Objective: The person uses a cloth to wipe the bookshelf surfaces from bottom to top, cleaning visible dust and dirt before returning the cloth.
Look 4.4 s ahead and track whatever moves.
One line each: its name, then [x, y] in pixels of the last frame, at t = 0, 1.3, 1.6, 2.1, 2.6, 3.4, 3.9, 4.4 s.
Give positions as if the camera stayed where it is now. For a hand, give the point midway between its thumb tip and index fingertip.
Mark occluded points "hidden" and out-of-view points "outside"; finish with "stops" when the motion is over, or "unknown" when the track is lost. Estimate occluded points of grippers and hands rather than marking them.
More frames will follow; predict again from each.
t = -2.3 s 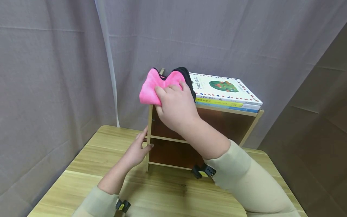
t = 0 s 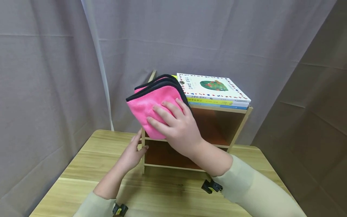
pink cloth with black trim: [159, 107] [187, 143] [194, 150] [203, 159] [206, 164] [206, 187] [201, 197] hidden
right hand: [159, 121] [187, 152] [194, 157] [203, 165] [206, 173] [211, 189] [210, 196] unknown

